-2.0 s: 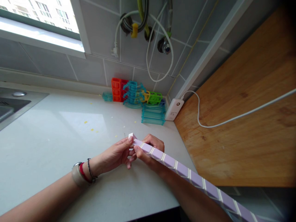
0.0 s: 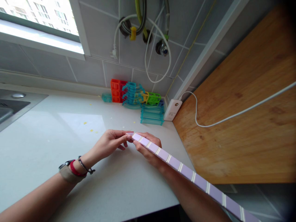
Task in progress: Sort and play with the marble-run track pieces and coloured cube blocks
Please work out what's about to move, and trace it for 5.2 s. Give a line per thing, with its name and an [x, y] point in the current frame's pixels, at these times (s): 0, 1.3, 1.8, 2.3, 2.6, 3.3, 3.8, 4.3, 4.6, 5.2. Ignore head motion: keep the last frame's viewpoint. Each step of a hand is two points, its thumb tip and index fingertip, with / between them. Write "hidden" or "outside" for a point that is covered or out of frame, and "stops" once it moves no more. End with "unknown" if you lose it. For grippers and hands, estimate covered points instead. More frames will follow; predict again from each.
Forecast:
long purple striped strip: [180, 167] [161, 176] [175, 173] [175, 175] [165, 175] [173, 172] [140, 144] [140, 131] [155, 136] [122, 137]
left hand: [132, 137]/[134, 135] [130, 136]/[123, 146] [130, 136]/[122, 143] [130, 133]/[121, 147] [130, 131]/[121, 150] [128, 128]/[117, 144] [89, 109]/[88, 119] [86, 112]/[88, 115] [113, 147]/[115, 130] [100, 160]/[93, 153]
right hand: [135, 143]/[134, 135] [130, 149]/[127, 142] [131, 148]/[129, 139] [130, 149]/[128, 141] [129, 150]/[128, 139] [129, 155]/[127, 135] [130, 153]/[130, 134] [146, 131]/[138, 128] [142, 131]/[135, 131] [135, 134]/[132, 133]

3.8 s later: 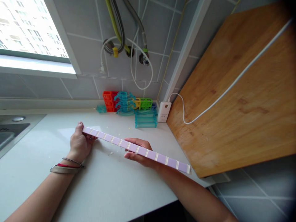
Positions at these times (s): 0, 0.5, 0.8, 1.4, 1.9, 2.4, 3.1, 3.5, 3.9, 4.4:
long purple striped strip: [134, 148] [133, 135] [145, 138] [115, 143] [65, 155] [49, 153] [50, 149] [41, 160] stops
left hand: [85, 122]/[84, 132] [82, 125]/[84, 128] [109, 154]/[108, 138] [98, 168]/[91, 162] [50, 174]/[38, 178] [49, 154]/[36, 159] [57, 145]/[43, 149] [64, 139]/[46, 130] [118, 153]/[119, 132] [142, 163]/[143, 139]
right hand: [124, 157]/[124, 140] [137, 135]/[131, 134] [133, 136]/[128, 137] [127, 140]/[126, 139] [125, 143]/[125, 145] [127, 142]/[126, 146] [127, 142]/[125, 146] [126, 143]/[124, 147] [125, 144]/[124, 139] [125, 148]/[126, 149]

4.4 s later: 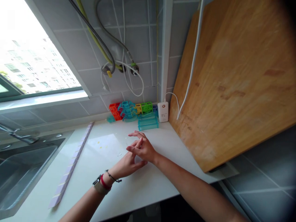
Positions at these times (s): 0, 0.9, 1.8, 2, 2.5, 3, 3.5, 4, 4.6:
straight teal track piece: [148, 123] [148, 123] [148, 123] [148, 123] [148, 123] [132, 142] [120, 149] [100, 140] [93, 149]
straight teal track piece: [148, 127] [148, 127] [148, 127] [148, 127] [149, 128] [136, 140] [131, 146] [149, 133] [147, 135]
left hand: [145, 161]/[143, 139] [122, 146]/[127, 157] [127, 145]/[129, 156] [129, 146]/[130, 157] [128, 146]/[130, 157] [120, 138]/[127, 141] [124, 143]/[124, 148] [109, 141]/[108, 133] [116, 140]/[120, 138]
right hand: [126, 148]/[128, 149] [135, 140]/[134, 144] [137, 136]/[137, 135] [142, 135]/[142, 131] [144, 134]/[144, 130] [133, 141]/[138, 143] [128, 147]/[132, 147] [147, 136]/[145, 132] [143, 135]/[142, 132]

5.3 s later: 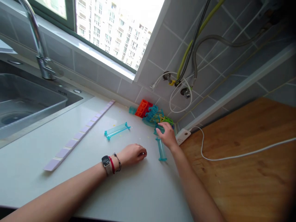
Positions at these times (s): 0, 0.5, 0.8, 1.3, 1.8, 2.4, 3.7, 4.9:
long curved teal track piece: hidden [154, 115] [157, 123] [136, 131] [125, 126] [121, 131] stops
small curved teal track piece: hidden [158, 118] [162, 124] [157, 137] [155, 144] [156, 147] [162, 147] [162, 147]
short curved teal track piece: hidden hidden hidden hidden hidden hidden [155, 115] [135, 137]
short curved teal track piece: hidden hidden hidden hidden hidden hidden [157, 119] [145, 146]
left hand: [145, 155]/[145, 158] [144, 152]/[144, 155] [149, 143]/[148, 140] [142, 132]/[137, 135] [128, 129]/[120, 123] [142, 135]/[141, 123] [144, 141]/[141, 144] [136, 141]/[134, 134]
right hand: [157, 129]/[157, 124] [160, 113]/[159, 114] [161, 128]/[161, 130] [162, 143]/[161, 145] [162, 147]/[159, 145] [164, 144]/[161, 143] [158, 124]/[157, 120] [142, 150]/[144, 144]

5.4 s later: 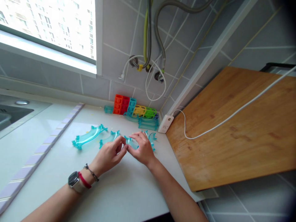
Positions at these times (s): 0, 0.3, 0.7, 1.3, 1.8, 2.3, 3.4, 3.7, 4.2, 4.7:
short curved teal track piece: [133, 143] [132, 147] [132, 147] hidden hidden [119, 141] [132, 146] stops
straight teal track piece: [148, 126] [145, 124] [145, 125] [118, 123] [115, 123] hidden [117, 139] [119, 141] stops
left hand: [127, 146]/[125, 146] [127, 147]/[125, 149] [127, 147]/[125, 150] [121, 142]/[113, 147] [117, 138]/[116, 144] unknown
right hand: [127, 145]/[127, 137] [142, 126]/[144, 121] [146, 125]/[145, 125] [120, 130]/[122, 127] [122, 127]/[124, 121] [115, 144]/[119, 136] [124, 142]/[126, 135] [124, 143]/[125, 136] [123, 148]/[122, 129] [126, 129]/[130, 115]

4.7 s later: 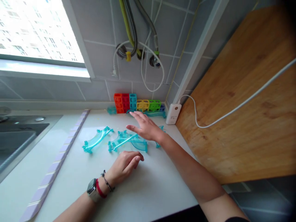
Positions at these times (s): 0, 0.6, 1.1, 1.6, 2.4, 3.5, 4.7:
long curved teal track piece: [138, 115] [135, 115] [138, 108] [152, 170] [145, 181] [101, 173] [92, 175]
curved teal track piece: hidden hidden [142, 111] [157, 173] [150, 184] [152, 167] [153, 176]
left hand: [140, 156]/[144, 164] [141, 153]/[142, 161] [140, 152]/[140, 160] [152, 181]/[151, 164] [150, 193]/[145, 181] [108, 178]/[108, 168] [106, 182]/[109, 169]
right hand: [127, 128]/[130, 113] [139, 117]/[138, 114] [142, 109]/[141, 109] [161, 179]/[158, 177] [147, 196]/[145, 179] [154, 171]/[152, 170] [168, 170]/[162, 167]

